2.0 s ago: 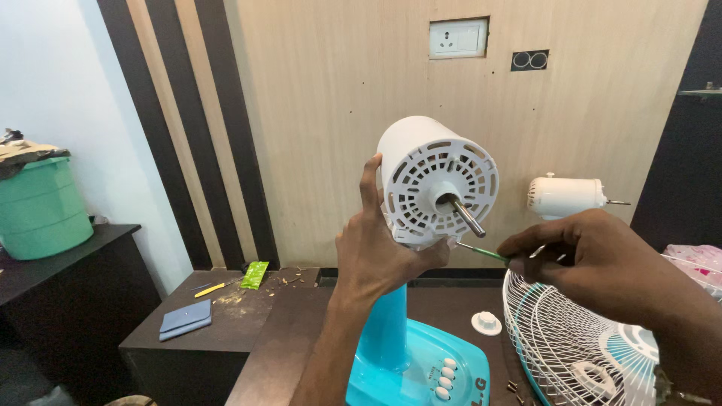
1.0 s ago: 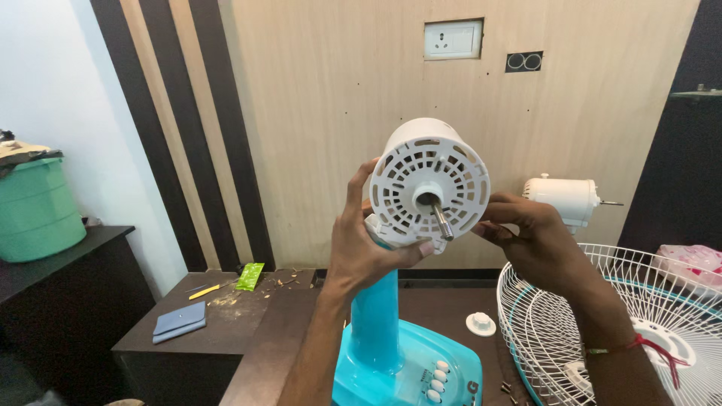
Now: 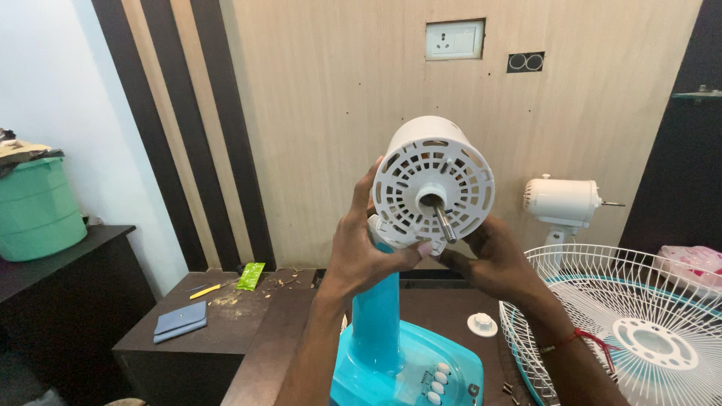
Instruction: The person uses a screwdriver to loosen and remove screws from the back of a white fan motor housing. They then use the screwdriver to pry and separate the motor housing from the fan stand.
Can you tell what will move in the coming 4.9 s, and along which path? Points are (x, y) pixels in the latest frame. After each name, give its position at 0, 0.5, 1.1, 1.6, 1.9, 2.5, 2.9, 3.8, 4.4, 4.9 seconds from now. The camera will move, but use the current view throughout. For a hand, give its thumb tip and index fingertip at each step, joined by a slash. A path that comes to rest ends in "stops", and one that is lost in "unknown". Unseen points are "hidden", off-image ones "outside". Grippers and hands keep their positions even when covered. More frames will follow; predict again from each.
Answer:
green screwdriver: hidden hidden hidden hidden hidden hidden (496, 210) (539, 151) (569, 141) (547, 160)
left hand: (426, 251)/(381, 157) (439, 250)/(385, 169) (435, 251)/(385, 167) (436, 250)/(385, 166) (435, 250)/(384, 166) (435, 252)/(382, 166) (445, 248)/(366, 151) (461, 253)/(392, 139) (392, 177)/(388, 97) (470, 89)/(468, 116)
right hand: (438, 252)/(437, 223) (451, 241)/(445, 222) (456, 231)/(449, 221) (470, 240)/(455, 230) (467, 246)/(457, 235) (482, 223)/(476, 212) (497, 205)/(502, 196) (547, 173)/(558, 152) (584, 155)/(596, 138) (574, 157)/(572, 153)

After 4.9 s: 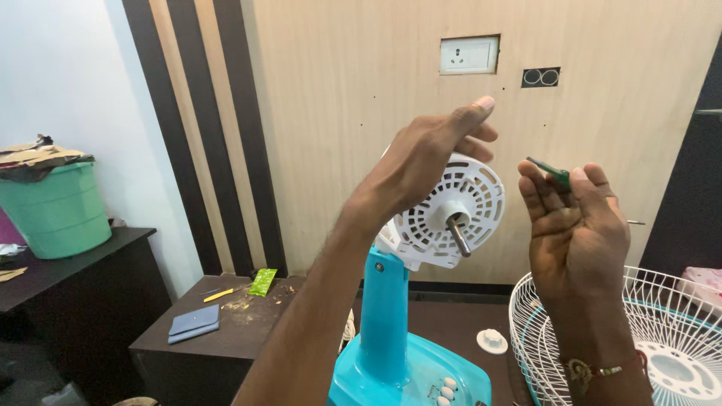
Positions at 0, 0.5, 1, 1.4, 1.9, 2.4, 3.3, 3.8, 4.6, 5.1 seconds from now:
green screwdriver: (557, 174) (556, 173) (546, 182) (522, 184) (515, 184) (499, 177) (486, 166) (488, 168) (520, 171) (491, 165)
left hand: (480, 104)/(479, 129) (480, 182)/(484, 174) (476, 211)/(479, 187) (479, 208)/(478, 181) (482, 213)/(469, 186) (478, 216)/(478, 184) (482, 214)/(486, 183) (482, 211)/(480, 182) stops
right hand: (586, 172)/(583, 167) (573, 173)/(600, 157) (572, 175)/(586, 165) (544, 176)/(540, 173) (528, 180)/(529, 170) (514, 168)/(501, 157) (500, 166)/(475, 161) (502, 170)/(479, 161) (531, 165)/(538, 149) (503, 159)/(488, 146)

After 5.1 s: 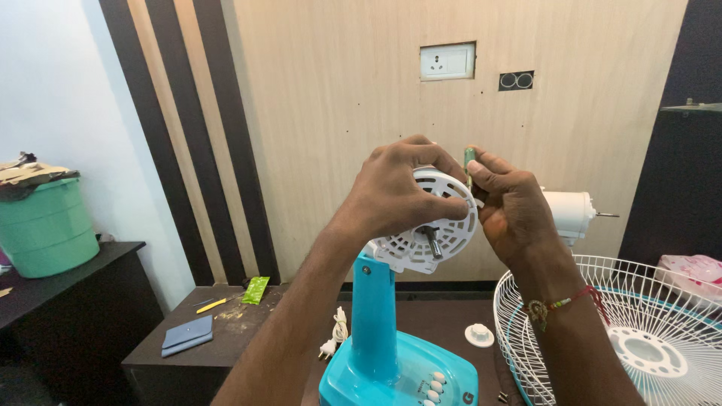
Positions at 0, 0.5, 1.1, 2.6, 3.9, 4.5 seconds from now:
green screwdriver: (469, 168) (462, 165) (483, 173) (473, 139) (383, 138) (383, 137)
left hand: (456, 214)/(456, 188) (458, 213)/(456, 186) (459, 215)/(460, 189) (445, 215)/(417, 174) (442, 215)/(384, 166) (383, 139)/(390, 131)
right hand: (480, 162)/(466, 150) (475, 166)/(461, 160) (490, 167)/(485, 154) (477, 138)/(513, 106) (378, 137)/(368, 93) (386, 141)/(390, 139)

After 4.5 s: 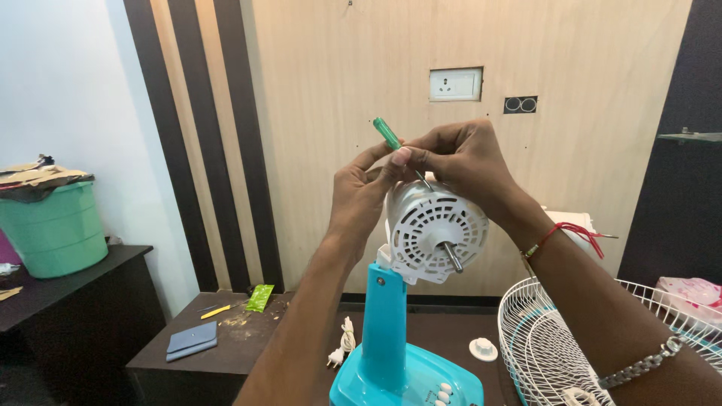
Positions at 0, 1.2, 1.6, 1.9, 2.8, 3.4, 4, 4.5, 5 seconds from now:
green screwdriver: (399, 150) (393, 166) (396, 165) (404, 167) (400, 161) (401, 171) (401, 173) (401, 173) (401, 151)
left hand: (401, 152)/(405, 145) (381, 141)/(390, 153) (389, 141)/(399, 156) (406, 144)/(408, 164) (398, 138)/(402, 145) (403, 151)/(406, 166) (404, 152)/(406, 171) (401, 155)/(404, 174) (403, 128)/(400, 121)
right hand: (402, 154)/(406, 152) (433, 224)/(434, 193) (419, 224)/(432, 192) (421, 224)/(438, 193) (426, 227)/(443, 197) (426, 226)/(442, 197) (425, 226)/(440, 198) (435, 217)/(443, 198) (432, 217)/(441, 198)

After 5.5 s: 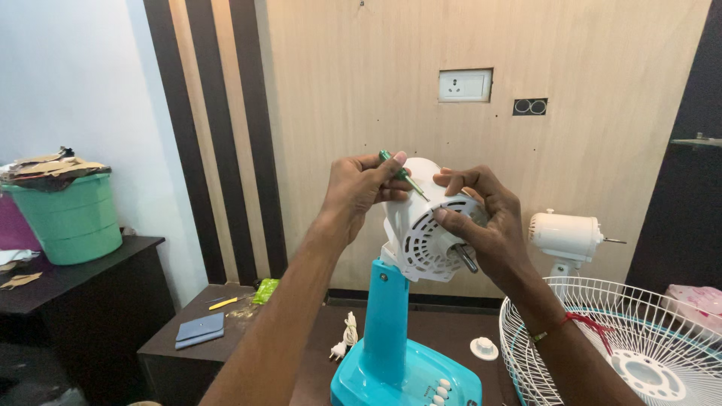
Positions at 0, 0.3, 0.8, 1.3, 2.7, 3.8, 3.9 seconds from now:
green screwdriver: (403, 174) (404, 158) (389, 183) (363, 197) (343, 213) (354, 247) (353, 245)
left hand: (402, 155)/(406, 169) (408, 134)/(406, 137) (383, 164)/(388, 175) (342, 183)/(345, 183) (322, 199)/(323, 189) (359, 257)/(358, 245) (360, 255)/(360, 244)
right hand: (442, 217)/(451, 196) (441, 215)/(453, 196) (440, 212)/(451, 192) (416, 208)/(416, 191) (400, 258)/(454, 194) (419, 259)/(464, 182) (420, 263)/(466, 181)

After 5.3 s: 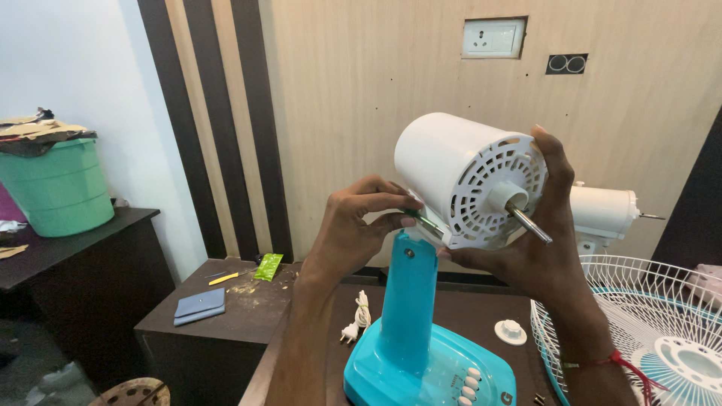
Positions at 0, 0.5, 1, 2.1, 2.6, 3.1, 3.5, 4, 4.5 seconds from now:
green screwdriver: (415, 215) (398, 218) (405, 214) (403, 217) (405, 210) (408, 211) (404, 210) (377, 191) (394, 180)
left hand: (413, 221)/(421, 202) (397, 225)/(408, 207) (407, 224)/(415, 206) (390, 220)/(402, 206) (405, 220)/(412, 204) (403, 216)/(412, 200) (393, 212)/(406, 201) (378, 197)/(380, 186) (389, 184)/(396, 169)
right hand: (441, 258)/(540, 136) (442, 251)/(538, 132) (442, 254)/(530, 132) (439, 250)/(530, 130) (437, 250)/(527, 130) (439, 247)/(528, 131) (439, 250)/(528, 130) (437, 257)/(526, 131) (468, 251)/(525, 142)

